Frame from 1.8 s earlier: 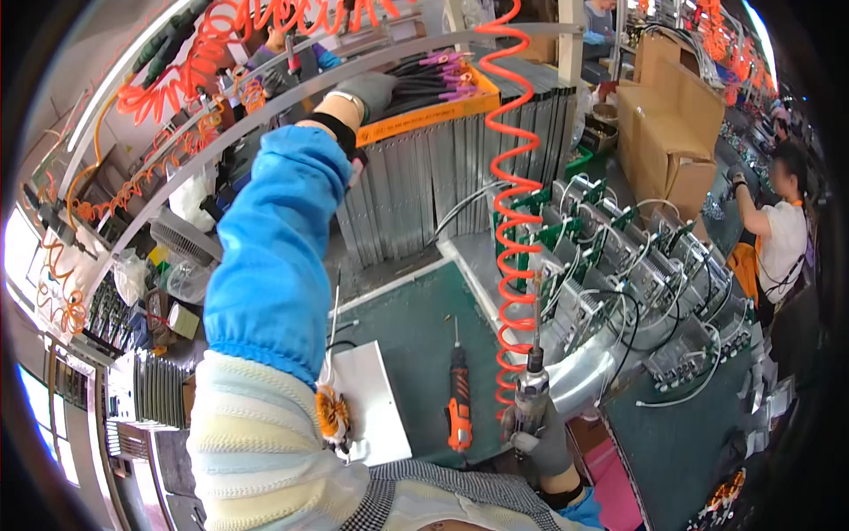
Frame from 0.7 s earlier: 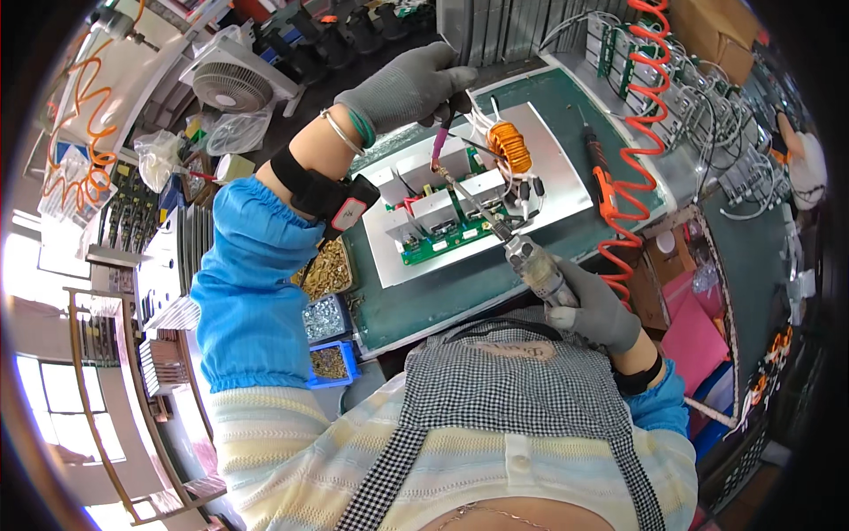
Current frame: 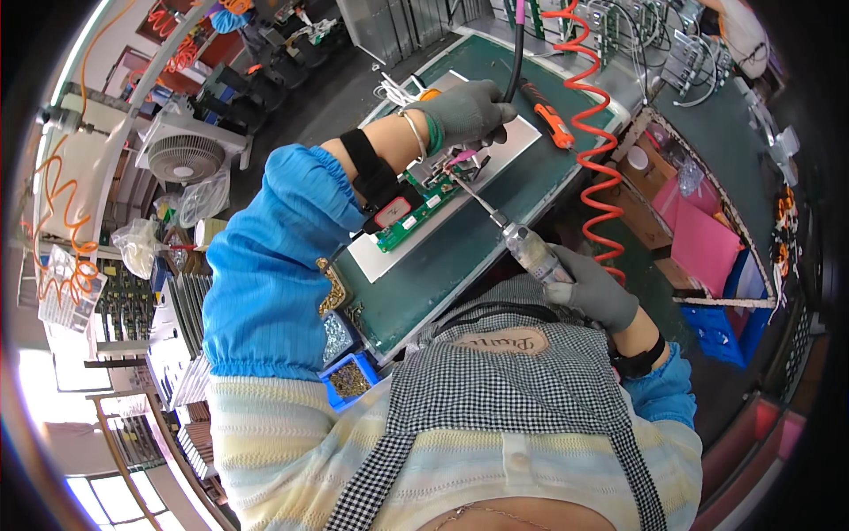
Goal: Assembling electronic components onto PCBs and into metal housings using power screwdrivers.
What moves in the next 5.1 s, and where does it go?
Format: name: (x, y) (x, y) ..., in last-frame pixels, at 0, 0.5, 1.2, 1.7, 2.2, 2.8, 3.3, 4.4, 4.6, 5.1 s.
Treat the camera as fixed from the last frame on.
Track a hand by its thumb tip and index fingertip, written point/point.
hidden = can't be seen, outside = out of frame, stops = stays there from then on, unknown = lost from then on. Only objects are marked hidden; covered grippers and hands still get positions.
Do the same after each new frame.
black cable with pink ends: (512, 88) (504, 76) (512, 76) (508, 120) (516, 145) (520, 147) (643, 130) (757, 456) (759, 459) hidden
silver pneumatic screwdriver: (532, 251) (524, 236) (523, 233) (593, 211) (559, 73) hidden hidden hidden hidden hidden
metal plate with circuit board and coil: (440, 183) (440, 183) (440, 183) (440, 183) (440, 183) (426, 192) (400, 153) (770, 440) (757, 473) hidden
left hand: (510, 110)/(502, 118) (503, 98)/(493, 105) (506, 102)/(496, 109) (488, 103)/(484, 103) (452, 249)/(456, 246) (466, 220)/(467, 213) (442, 208)/(433, 196) (769, 422)/(766, 424) (765, 453)/(761, 456) (770, 401)/(768, 405)
right hand: (545, 291)/(535, 253) (530, 264)/(519, 243) (532, 244)/(516, 256) (593, 253)/(602, 205) (575, 96)/(572, 74) (406, 114)/(411, 118) (473, 58)/(463, 58) unknown

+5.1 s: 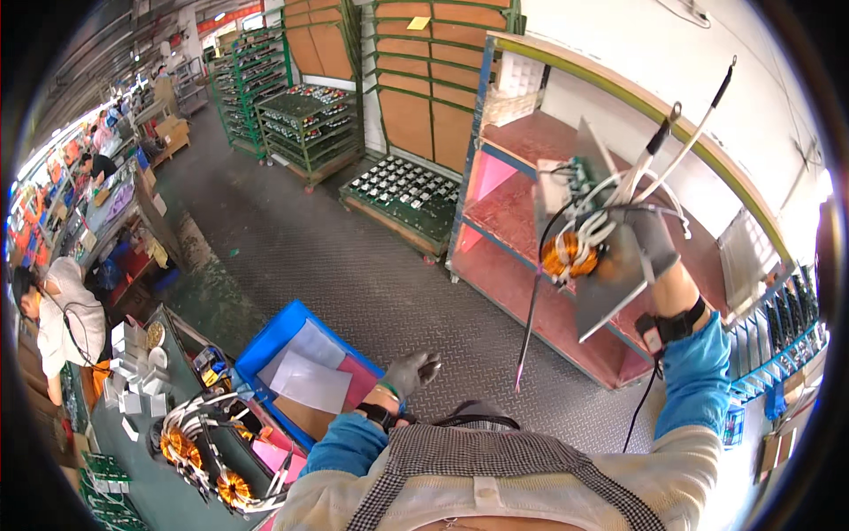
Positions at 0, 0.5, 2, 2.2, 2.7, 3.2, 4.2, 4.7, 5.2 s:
metal plate with circuit board and coil: (597, 226) (541, 125) hidden hidden hidden hidden hidden hidden hidden
left hand: (422, 353)/(429, 352) (319, 366)/(324, 363) outside outside outside unknown
right hand: (608, 212)/(602, 205) (554, 101)/(555, 103) outside outside outside unknown

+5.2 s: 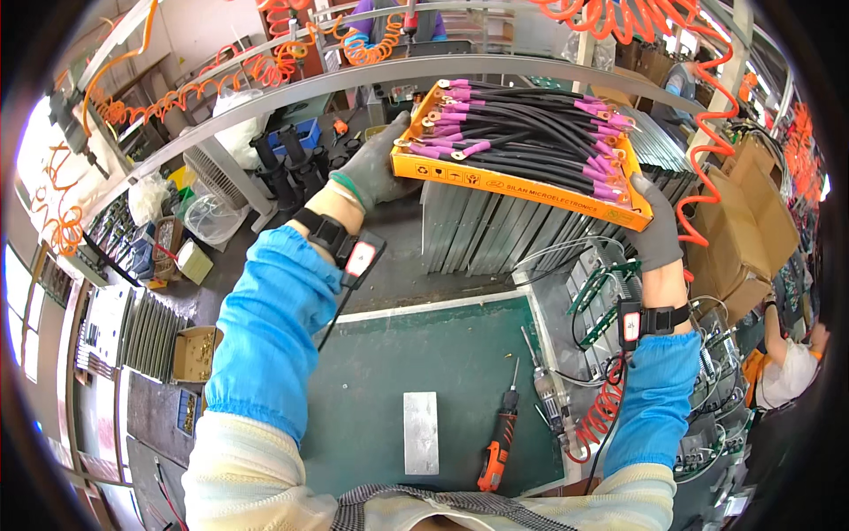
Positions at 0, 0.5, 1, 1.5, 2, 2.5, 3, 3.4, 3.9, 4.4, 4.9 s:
orange tray of black cables: (520, 146) (298, 237) (324, 276) (325, 284) stops
bare metal plate: hidden hidden (439, 178) (439, 178) (439, 178) (435, 172) (433, 178) (439, 175) (469, 221) (389, 410) (366, 411)
left hand: (404, 111)/(428, 124) (197, 247)/(229, 242) (269, 294)/(286, 295) (263, 280)/(283, 287) (216, 375)/(235, 365) (213, 410)/(227, 400) (232, 403)/(248, 393) (235, 398)/(251, 390) (258, 416)/(277, 405) (292, 460)/(332, 453) (273, 449)/(298, 447)
right hand: (639, 176)/(618, 161) (432, 238)/(429, 210) (396, 272)/(398, 251) (396, 281)/(398, 283) (441, 193)/(457, 202) (440, 193)/(444, 190) (419, 200)/(439, 179) (436, 172)/(449, 166) (499, 245)/(522, 217) (468, 470)/(467, 449) (401, 493)/(410, 484)

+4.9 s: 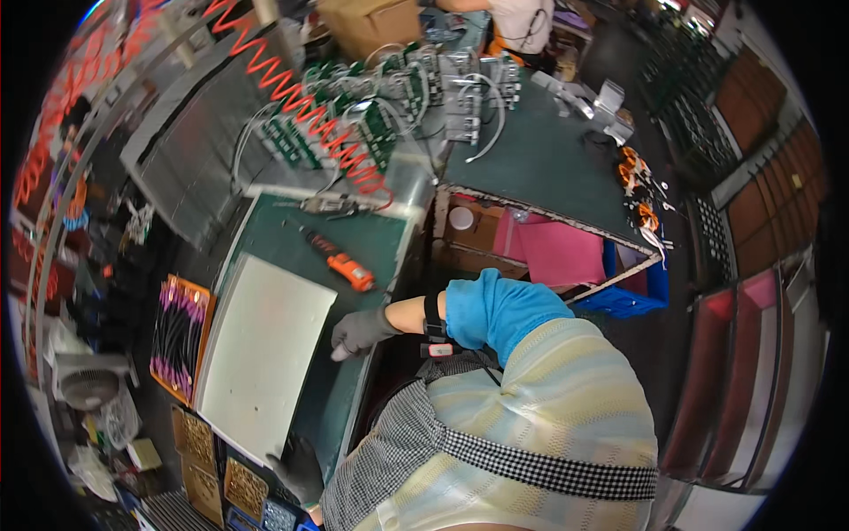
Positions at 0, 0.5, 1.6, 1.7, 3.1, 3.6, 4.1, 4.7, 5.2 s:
bare metal plate: (263, 356) (252, 358) (252, 358) (252, 358) (249, 355) (280, 336) (291, 328) (284, 342) (279, 355)
copper toroidal coil with leads: (630, 169) (641, 154) (416, 266) (408, 294) (277, 457) hidden hidden hidden hidden
left hand: (268, 456)/(277, 434) (358, 355)/(365, 349) (417, 293)/(382, 251) (412, 314)/(372, 270) (310, 406)/(298, 399) (327, 377)/(319, 369) (321, 372)/(312, 364) (322, 375)/(311, 367) (322, 425)/(308, 423)
right hand: (336, 362)/(342, 355) (626, 171)/(642, 162) (442, 208)/(388, 218) (429, 185)/(370, 204) (295, 334)/(288, 336) (324, 324)/(318, 331) (341, 348)/(306, 347) (334, 343)/(306, 356) (329, 326)/(294, 316)

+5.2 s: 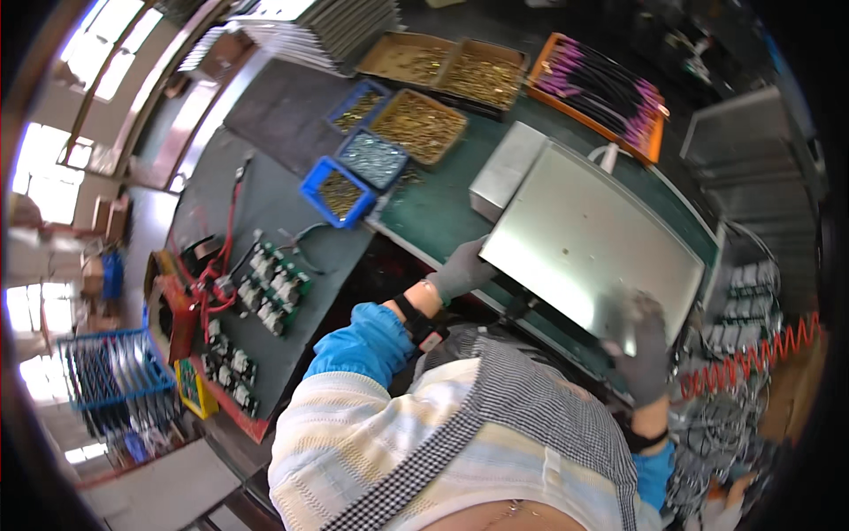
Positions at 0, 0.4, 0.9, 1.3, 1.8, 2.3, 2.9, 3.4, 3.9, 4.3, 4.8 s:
orange and black electric screwdriver: (629, 365) (629, 365) (629, 365) (672, 408) (693, 465) (768, 449) (746, 378) (737, 301) (702, 221) (668, 156) (676, 184)
brass screw: hidden hidden hidden hidden hidden hidden hidden (591, 249) (587, 217) stops
left hand: (498, 262)/(502, 242) (399, 127)/(388, 108) (495, 96)/(490, 82) (475, 89)/(474, 88) (477, 92)/(475, 87) (501, 54)/(509, 52) (590, 235)/(595, 248) (594, 260)/(592, 244) (495, 300)/(498, 285) (538, 273)/(546, 255) (484, 274)/(496, 257)
right hand: (612, 340)/(635, 303) (680, 332)/(687, 313) (649, 349)/(656, 329) (657, 414)/(664, 403) (688, 420)/(713, 441) (757, 417)/(794, 394) (743, 359)/(779, 302) (748, 281)/(754, 249) (676, 202)/(706, 176) (629, 162)/(645, 139) (630, 178)/(656, 129)

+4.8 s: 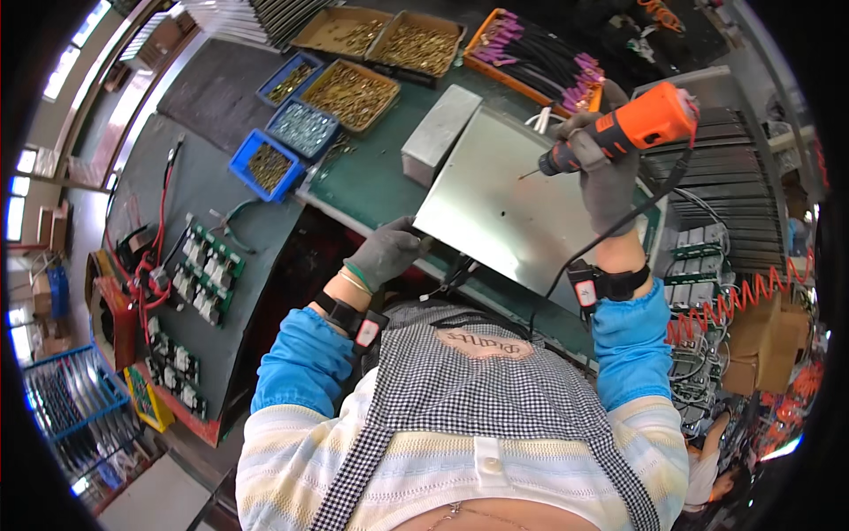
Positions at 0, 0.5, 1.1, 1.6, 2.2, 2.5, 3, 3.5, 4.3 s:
orange and black electric screwdriver: (617, 134) (632, 193) (644, 206) (643, 221) (595, 140) (591, 153) (599, 174) stops
brass screw: hidden hidden (488, 218) (509, 208) (503, 208) (500, 209) (495, 211) stops
left hand: (420, 240)/(431, 223) (420, 220)/(439, 226) (477, 215)/(482, 207) (446, 267)/(448, 251) (474, 262)/(478, 238) (471, 263)/(474, 234) (287, 147)/(279, 135) (335, 117)/(334, 116) (303, 132)/(311, 124)
right hand: (568, 126)/(596, 83) (659, 174)/(643, 102) (658, 182)/(651, 151) (634, 202)/(655, 174) (542, 151)/(563, 121) (530, 171)/(545, 134) (561, 177)/(592, 128) (574, 165)/(577, 145) (554, 175)/(591, 126)

